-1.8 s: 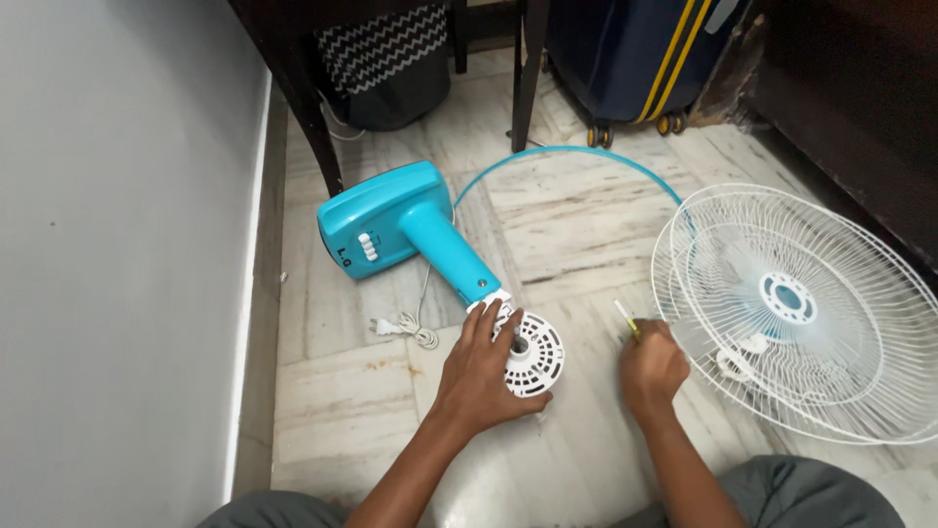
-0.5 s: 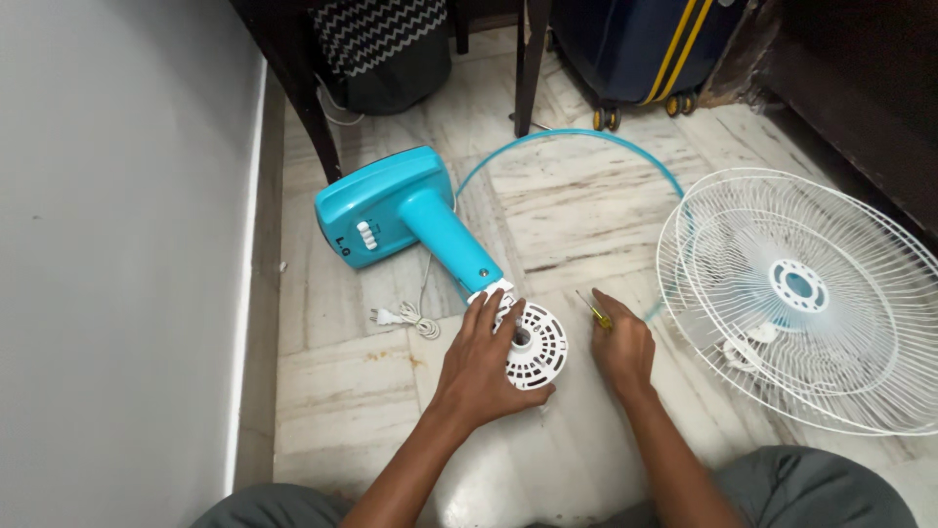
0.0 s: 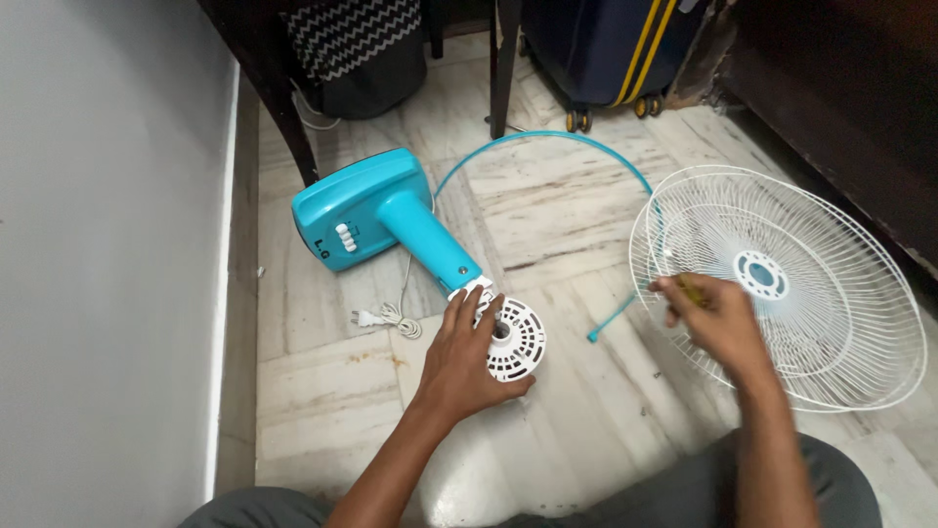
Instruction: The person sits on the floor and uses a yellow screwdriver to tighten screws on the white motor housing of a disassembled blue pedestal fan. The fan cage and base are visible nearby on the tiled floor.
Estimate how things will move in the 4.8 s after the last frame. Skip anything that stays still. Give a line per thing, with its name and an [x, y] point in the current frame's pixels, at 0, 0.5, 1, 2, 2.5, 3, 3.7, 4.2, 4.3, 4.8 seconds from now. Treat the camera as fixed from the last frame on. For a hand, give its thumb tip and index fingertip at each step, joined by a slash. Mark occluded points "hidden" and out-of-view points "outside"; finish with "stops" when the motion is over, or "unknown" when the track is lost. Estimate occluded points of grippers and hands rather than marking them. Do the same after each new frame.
yellow screwdriver: [684, 290] [672, 365] [716, 420] [669, 426] [646, 429] [641, 388] [611, 385] [689, 434] [697, 436] [730, 484]
left hand: [525, 384]/[497, 297] [525, 385]/[496, 296] [528, 380]/[499, 300] [528, 381]/[498, 297] [527, 383]/[498, 300] [520, 383]/[493, 302] [515, 386]/[480, 291] [531, 383]/[445, 299] [533, 384]/[457, 302] [515, 386]/[468, 297]
right hand: [663, 287]/[656, 293] [657, 379]/[660, 372] [720, 450]/[726, 449] [722, 444]/[723, 413] [639, 424]/[643, 385] [640, 387]/[652, 352] [621, 386]/[603, 348] [686, 421]/[666, 396] [689, 431]/[672, 404] [724, 472]/[722, 446]

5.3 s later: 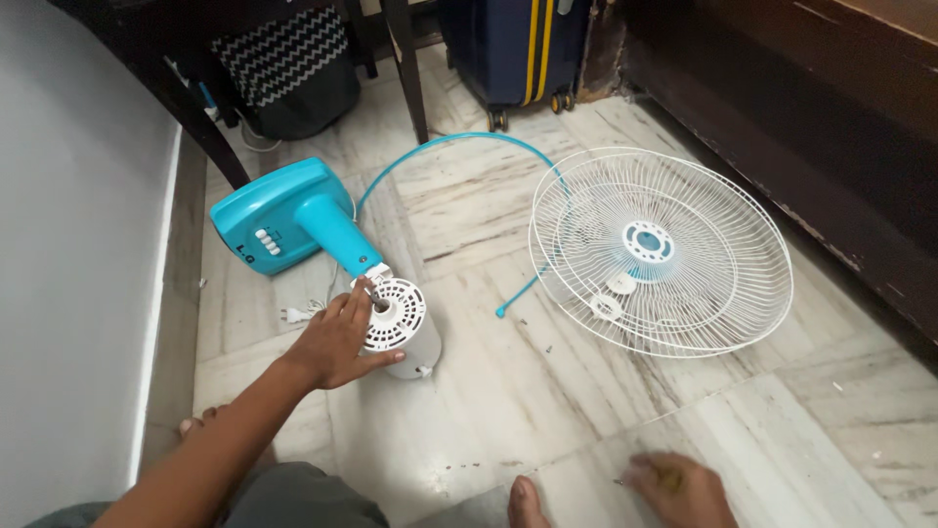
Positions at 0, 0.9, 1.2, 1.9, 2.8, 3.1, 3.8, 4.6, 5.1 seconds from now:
yellow screwdriver: [660, 480] [560, 339] [584, 367] [558, 393] [416, 278] [439, 269] [420, 277] [417, 281] [404, 274]
left hand: [399, 359]/[360, 288] [404, 362]/[363, 285] [404, 357]/[363, 283] [404, 363]/[364, 285] [400, 329]/[362, 283] [405, 337]/[360, 282] [397, 336]/[378, 282] stops
right hand: [636, 471]/[646, 460] [550, 333]/[558, 332] [564, 358]/[567, 345] [541, 421]/[528, 390] [409, 283]/[411, 263] [430, 276]/[432, 258] [405, 280]/[409, 283] [398, 283]/[407, 280] [388, 286]/[396, 282]

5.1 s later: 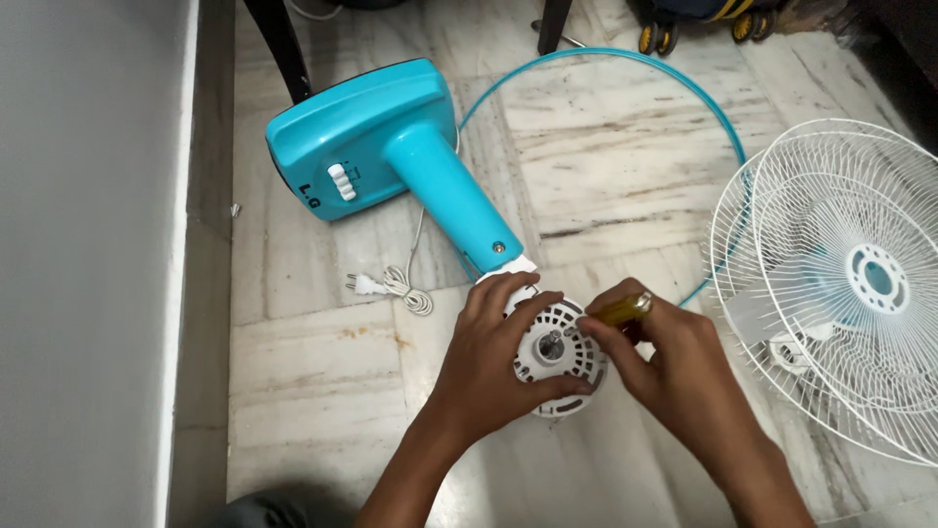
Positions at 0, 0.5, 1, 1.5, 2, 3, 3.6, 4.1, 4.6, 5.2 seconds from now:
yellow screwdriver: [616, 314] [624, 319] [616, 327] [618, 329] [603, 324] [621, 324] [618, 316] [624, 327] [616, 318] [590, 330]
left hand: [585, 394]/[557, 299] [585, 374]/[559, 310] [558, 350]/[567, 346] [532, 328]/[552, 307] stops
right hand: [589, 328]/[597, 321] [600, 330]/[601, 326] [594, 338]/[597, 344] [591, 341]/[597, 342] [586, 350]/[590, 341] [577, 327]/[598, 325] [590, 320]/[602, 298] [600, 346]/[587, 283] [595, 328]/[608, 271] [588, 350]/[571, 292]

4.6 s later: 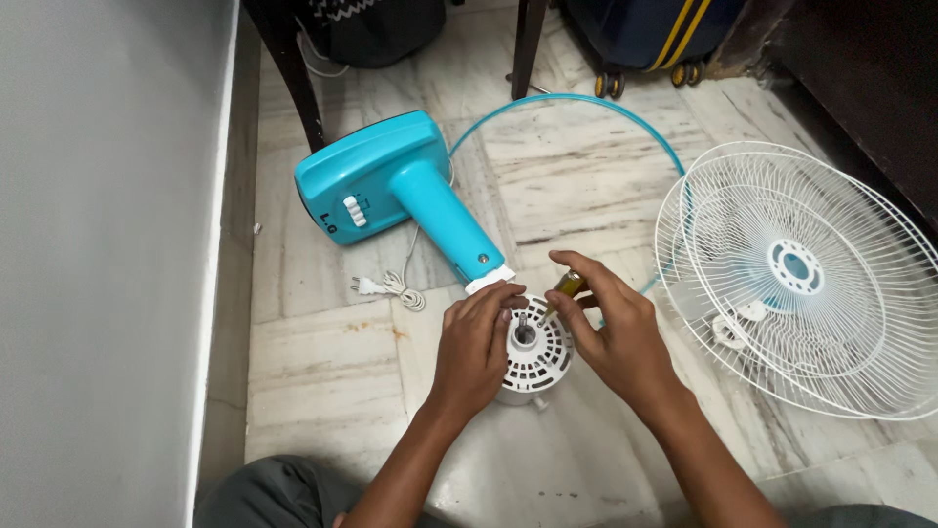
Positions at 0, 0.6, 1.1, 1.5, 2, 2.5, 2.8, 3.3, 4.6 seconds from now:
yellow screwdriver: [564, 290] [543, 299] [552, 291] [555, 290] [548, 297] [564, 294] [560, 294] [553, 302] [553, 299]
right hand: [550, 300]/[555, 254] [543, 316]/[526, 270] [537, 310]/[543, 260] [542, 293]/[545, 258] [547, 316]/[529, 272] [549, 299]/[552, 258] [544, 305]/[537, 259] [559, 311]/[534, 262] [561, 310]/[542, 261]

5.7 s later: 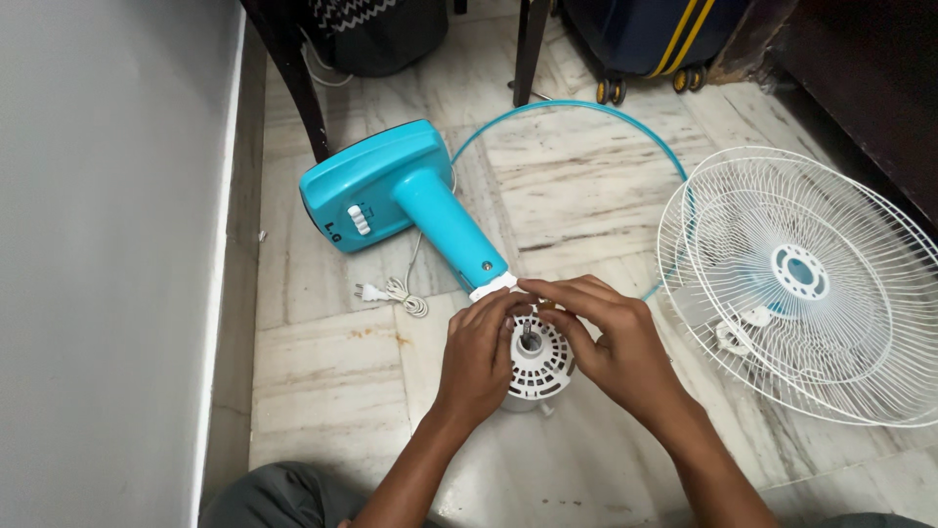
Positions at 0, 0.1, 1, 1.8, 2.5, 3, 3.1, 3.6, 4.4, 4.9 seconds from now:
yellow screwdriver: [547, 308] [550, 308] [562, 308] [574, 307] [569, 311] [565, 307] [570, 299] [558, 304] [572, 297] [563, 305]
right hand: [547, 318]/[526, 277] [556, 315]/[534, 278] [558, 297]/[576, 278] [556, 303]/[573, 287] [583, 305]/[579, 289] [566, 309]/[563, 278] [558, 310]/[567, 268] [550, 305]/[557, 272] [548, 294]/[564, 266] [556, 317]/[544, 271]

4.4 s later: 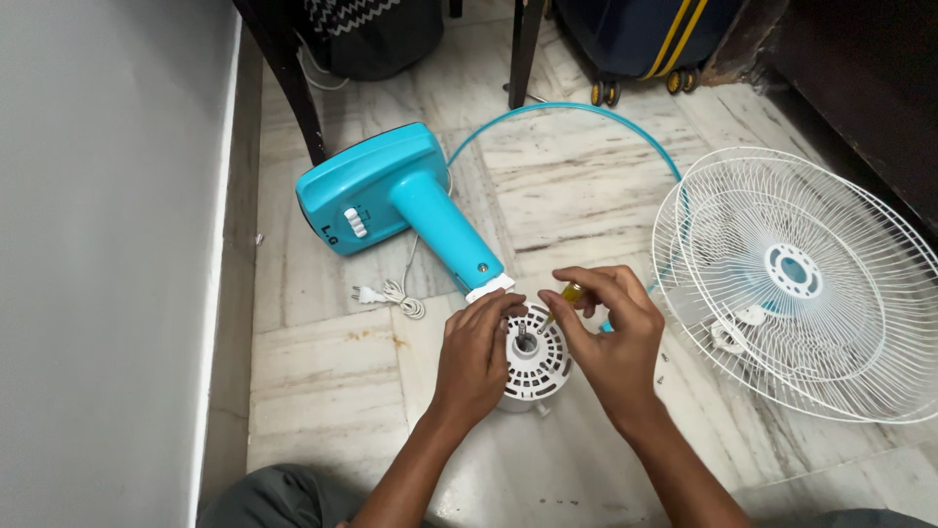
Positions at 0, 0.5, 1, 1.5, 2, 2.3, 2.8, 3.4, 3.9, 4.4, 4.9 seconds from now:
yellow screwdriver: [567, 298] [558, 306] [553, 312] [565, 297] [546, 303] [552, 302] [556, 307] [550, 304] [558, 302] [561, 304] [554, 312]
left hand: [503, 320]/[519, 298] [506, 321]/[520, 297] [513, 321]/[523, 311] [547, 351]/[536, 318] [541, 348]/[527, 318] [541, 349]/[518, 332] stops
right hand: [544, 295]/[559, 267] [552, 318]/[539, 272] [556, 325]/[533, 275] [544, 307]/[550, 258] [542, 315]/[537, 280] [555, 311]/[541, 269] [537, 311]/[545, 275] [543, 313]/[544, 282] [563, 308]/[546, 271] [547, 312]/[547, 276] [560, 329]/[531, 275]

